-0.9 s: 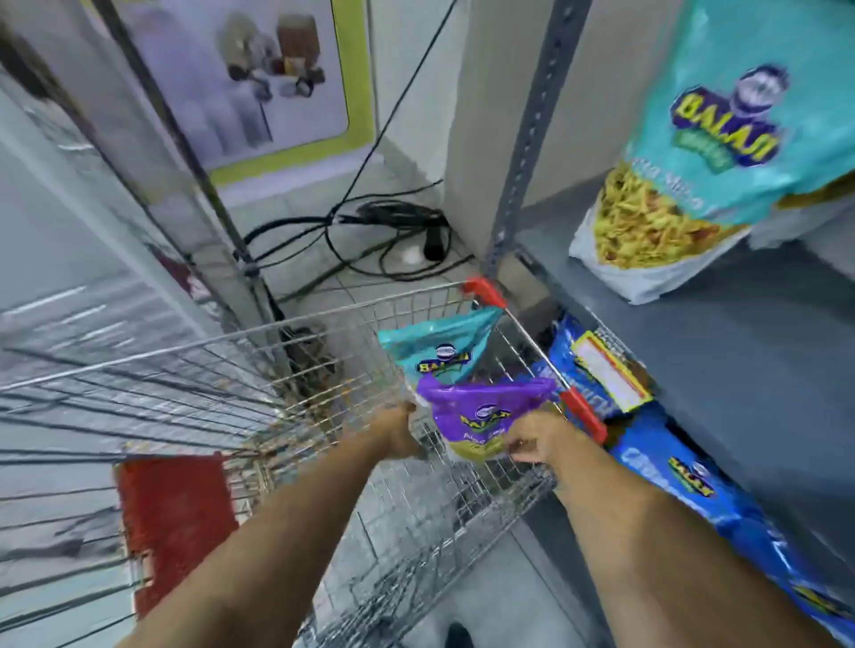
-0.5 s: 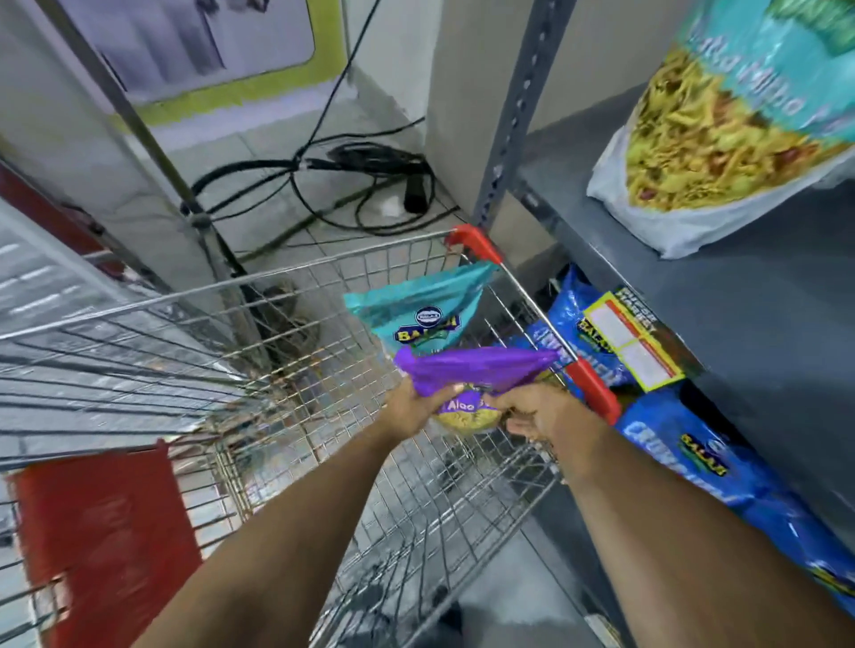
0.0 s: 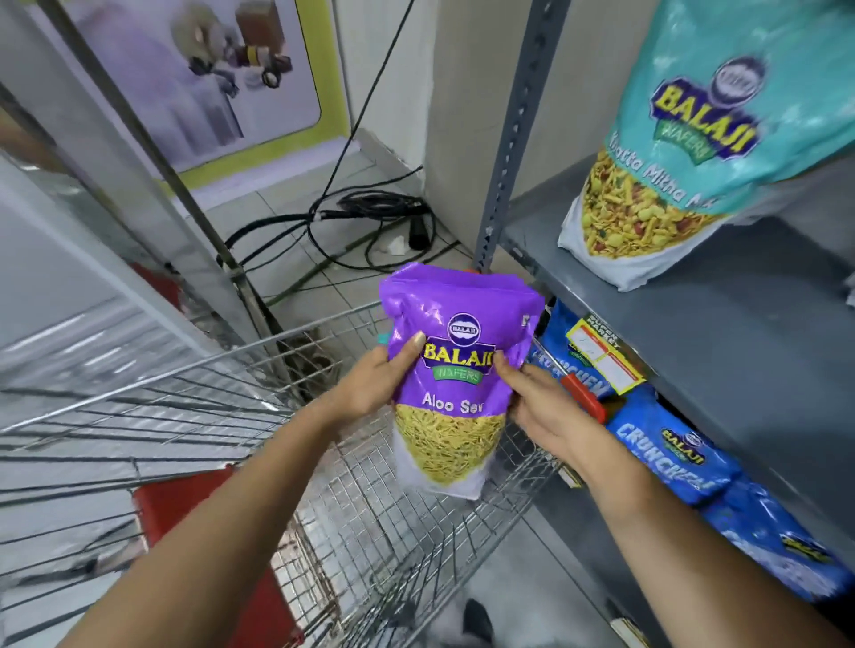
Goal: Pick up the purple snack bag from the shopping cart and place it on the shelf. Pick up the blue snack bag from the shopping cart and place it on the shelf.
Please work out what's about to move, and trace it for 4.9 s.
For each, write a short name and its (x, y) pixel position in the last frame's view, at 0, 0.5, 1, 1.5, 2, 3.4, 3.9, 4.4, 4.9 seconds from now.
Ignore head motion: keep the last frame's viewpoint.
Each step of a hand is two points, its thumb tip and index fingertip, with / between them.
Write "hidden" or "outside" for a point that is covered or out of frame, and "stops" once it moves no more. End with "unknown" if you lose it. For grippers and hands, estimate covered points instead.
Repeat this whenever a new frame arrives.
purple Balaji Aloo Sev bag: (454, 378) (798, 382) outside outside outside stops
teal Balaji Khatta Mitha bag: (382, 339) (382, 339) (382, 339) (382, 339) (382, 339) (462, 364) outside outside outside
left hand: (424, 337)/(434, 370) outside/(754, 351) outside outside (487, 397)/(488, 404) (449, 298)/(445, 323) outside outside (662, 292)/(573, 201)
right hand: (489, 363)/(472, 363) outside outside outside (631, 414)/(624, 407) (527, 310)/(504, 325) outside outside (851, 426)/outside

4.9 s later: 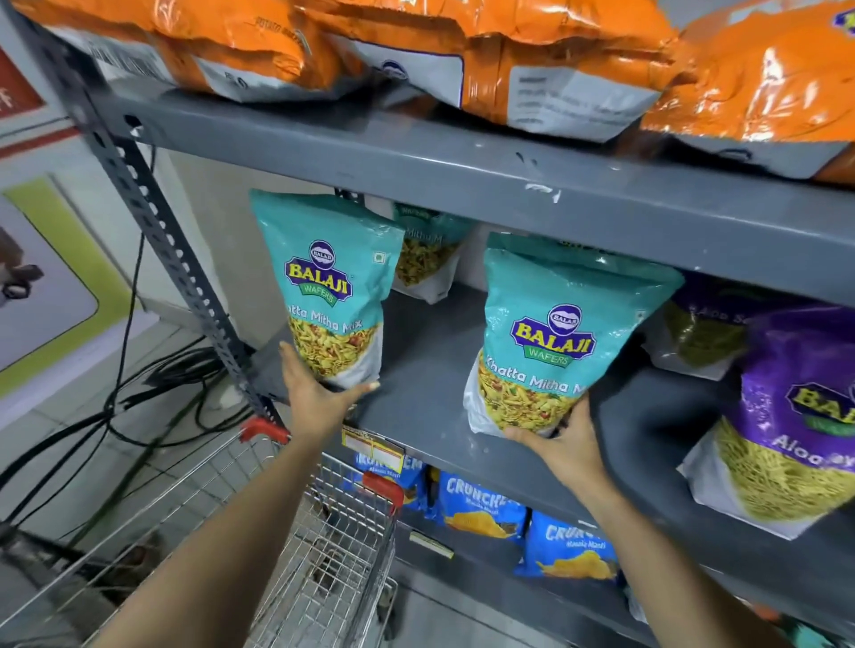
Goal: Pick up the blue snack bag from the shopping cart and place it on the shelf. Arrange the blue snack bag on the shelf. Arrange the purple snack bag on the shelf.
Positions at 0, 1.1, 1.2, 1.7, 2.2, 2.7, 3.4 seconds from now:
teal Balaji Khatta Mitha bag: (550, 341) (539, 350) stops
teal Balaji Khatta Mitha bag: (327, 287) (325, 292) (325, 292) (349, 325) stops
left hand: (378, 386)/(288, 345) (370, 383)/(292, 346) (370, 384)/(292, 347) (449, 460)/(449, 461) (768, 540)/(706, 429) (763, 529)/(717, 462) (766, 539)/(697, 444)
right hand: (503, 434)/(555, 376) (489, 439)/(547, 387) (489, 439)/(546, 387) (603, 489)/(630, 473) outside outside outside

